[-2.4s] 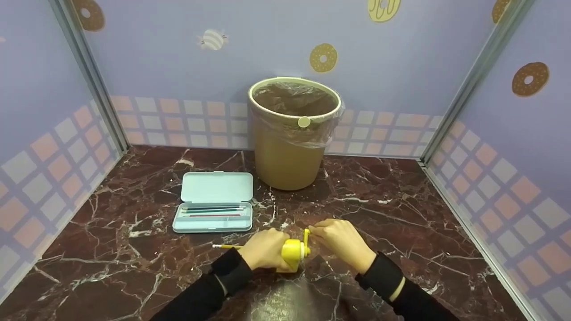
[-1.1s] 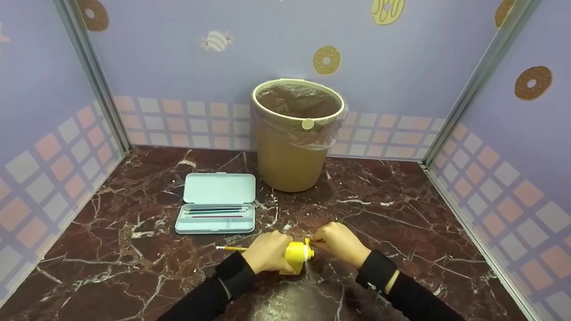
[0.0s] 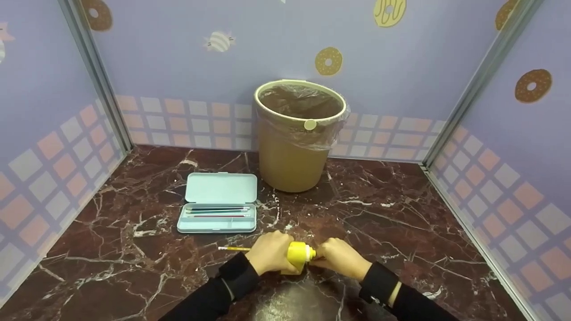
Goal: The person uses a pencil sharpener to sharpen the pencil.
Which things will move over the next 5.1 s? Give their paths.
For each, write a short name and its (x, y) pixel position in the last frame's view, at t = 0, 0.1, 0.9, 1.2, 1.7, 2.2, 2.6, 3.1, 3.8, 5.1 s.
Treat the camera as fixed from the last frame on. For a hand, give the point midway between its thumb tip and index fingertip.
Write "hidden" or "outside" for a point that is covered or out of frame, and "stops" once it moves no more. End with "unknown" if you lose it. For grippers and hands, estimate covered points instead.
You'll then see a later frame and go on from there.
right hand: (310, 261) (309, 262) (308, 270) (312, 275) (311, 272) (312, 269) (314, 262) (315, 251) (314, 240) (310, 234)

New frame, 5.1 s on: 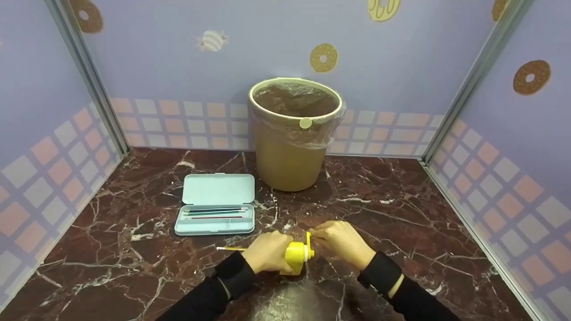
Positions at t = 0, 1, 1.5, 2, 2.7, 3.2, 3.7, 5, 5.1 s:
right hand: (308, 233) (308, 247) (313, 257) (307, 265) (312, 276) (312, 265) (311, 243) (307, 234) (307, 237)

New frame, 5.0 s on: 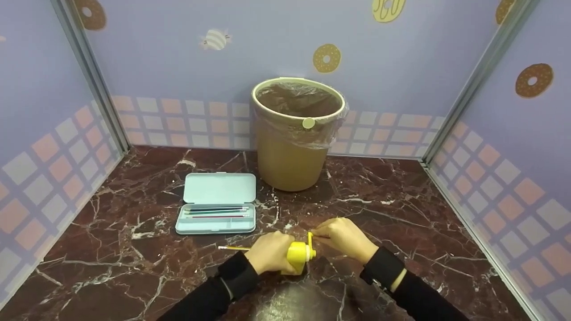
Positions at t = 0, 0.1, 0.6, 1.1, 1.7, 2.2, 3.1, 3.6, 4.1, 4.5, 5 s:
right hand: (309, 234) (308, 237) (311, 247) (311, 263) (309, 272) (313, 275) (315, 251) (313, 235) (310, 234) (307, 241) (314, 252)

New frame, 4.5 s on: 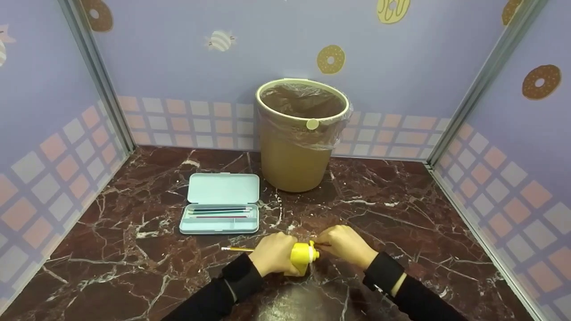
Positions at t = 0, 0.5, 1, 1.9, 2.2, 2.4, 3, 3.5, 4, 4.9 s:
right hand: (310, 242) (317, 254) (316, 263) (314, 275) (319, 279) (317, 277) (318, 264) (319, 246) (317, 237) (312, 241)

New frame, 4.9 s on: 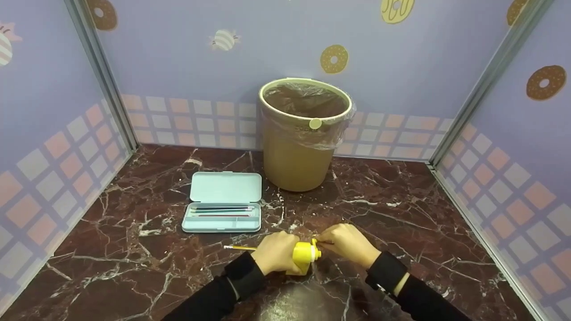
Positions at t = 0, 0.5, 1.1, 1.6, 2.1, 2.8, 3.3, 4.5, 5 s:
right hand: (314, 240) (318, 253) (318, 265) (314, 270) (320, 278) (318, 273) (321, 260) (316, 235) (315, 237)

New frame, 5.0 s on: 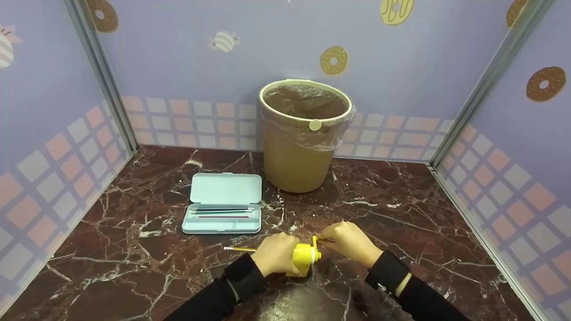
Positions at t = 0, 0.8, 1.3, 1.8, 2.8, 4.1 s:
right hand: (314, 238) (315, 248) (316, 263) (314, 269) (321, 279) (321, 247)

